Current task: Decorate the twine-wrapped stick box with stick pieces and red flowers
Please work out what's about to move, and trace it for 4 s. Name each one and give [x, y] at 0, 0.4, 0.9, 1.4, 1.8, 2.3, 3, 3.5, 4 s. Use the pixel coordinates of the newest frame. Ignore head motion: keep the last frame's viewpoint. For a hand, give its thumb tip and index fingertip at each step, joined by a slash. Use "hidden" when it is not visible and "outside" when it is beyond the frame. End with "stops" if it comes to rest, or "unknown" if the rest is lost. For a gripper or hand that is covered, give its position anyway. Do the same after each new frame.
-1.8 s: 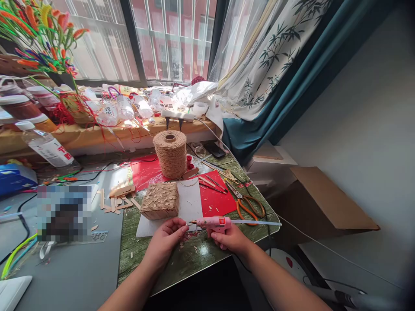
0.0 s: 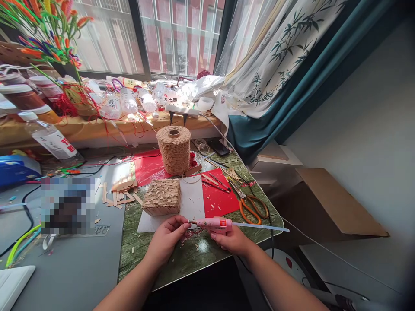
pink hot glue gun with long glue stick: [218, 224] [218, 224] [218, 224] [218, 224] [218, 224] [230, 209] [228, 211] stops
tiny wooden stick piece: [193, 225] [192, 225] [192, 225] [192, 225] [193, 225] [189, 222] [158, 199] hidden hidden
left hand: [190, 223]/[188, 225] [189, 223]/[187, 224] [190, 223]/[188, 225] [190, 223]/[187, 225] [190, 223]/[187, 225] [188, 222]/[185, 223] [156, 202]/[157, 201] [171, 188]/[173, 193] [173, 188]/[175, 192]
right hand: [211, 236]/[202, 224] [210, 236]/[206, 228] [211, 237]/[206, 228] [210, 236]/[204, 227] [211, 236]/[204, 226] [225, 216]/[224, 220] [222, 217]/[220, 220] [223, 221]/[220, 224] [222, 221]/[220, 223]

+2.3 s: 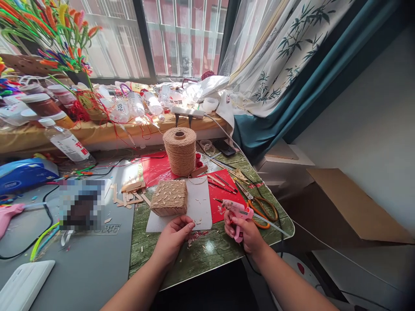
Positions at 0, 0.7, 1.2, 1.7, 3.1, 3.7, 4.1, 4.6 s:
tiny wooden stick piece: [196, 224] [165, 201] hidden hidden [167, 175] [145, 188] [139, 188] [138, 188]
left hand: [195, 223]/[192, 224] [164, 203]/[165, 202] [178, 189]/[180, 194] [180, 189]/[182, 194] [167, 176]/[164, 175] [142, 184]/[139, 183] [135, 185]/[132, 185] [133, 185]/[133, 189]

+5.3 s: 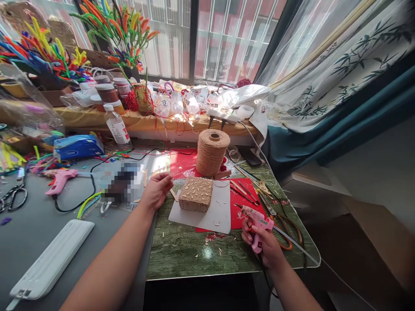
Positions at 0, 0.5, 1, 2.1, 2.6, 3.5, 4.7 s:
tiny wooden stick piece: [174, 177] [174, 178] hidden [203, 200] hidden hidden hidden
left hand: [171, 176]/[169, 175] [172, 174]/[169, 175] [198, 190]/[192, 195] [201, 200]/[196, 197] [184, 207]/[179, 200] [210, 249]/[216, 246] [220, 225]/[215, 226]

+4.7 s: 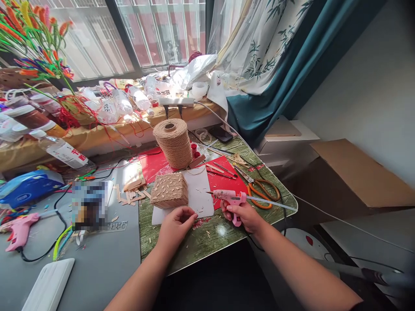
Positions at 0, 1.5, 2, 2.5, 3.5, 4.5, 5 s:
pink hot glue gun with long glue stick: [232, 199] hidden [220, 215] [219, 215] [221, 215] [241, 195] [237, 194]

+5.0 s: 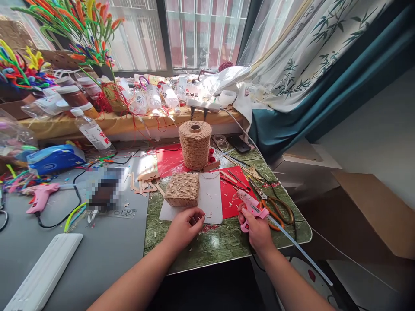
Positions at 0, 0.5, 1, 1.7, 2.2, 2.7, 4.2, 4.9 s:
tiny wooden stick piece: [206, 217] [175, 190] [152, 183] [177, 190] [178, 190] [178, 191] [178, 190] [178, 187]
left hand: [204, 219]/[204, 217] [173, 193]/[174, 190] [150, 185]/[148, 183] [174, 190]/[176, 191] stops

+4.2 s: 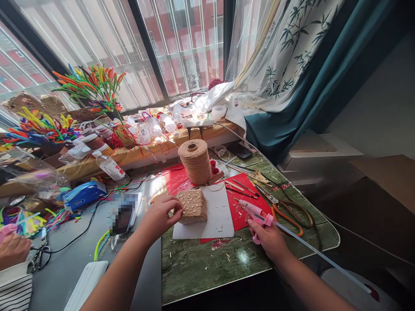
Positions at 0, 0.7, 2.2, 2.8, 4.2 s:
left hand: [182, 210]/[182, 212] [181, 207]/[181, 212] [183, 210]/[185, 212] [178, 207]/[181, 208] [175, 193]/[182, 197]

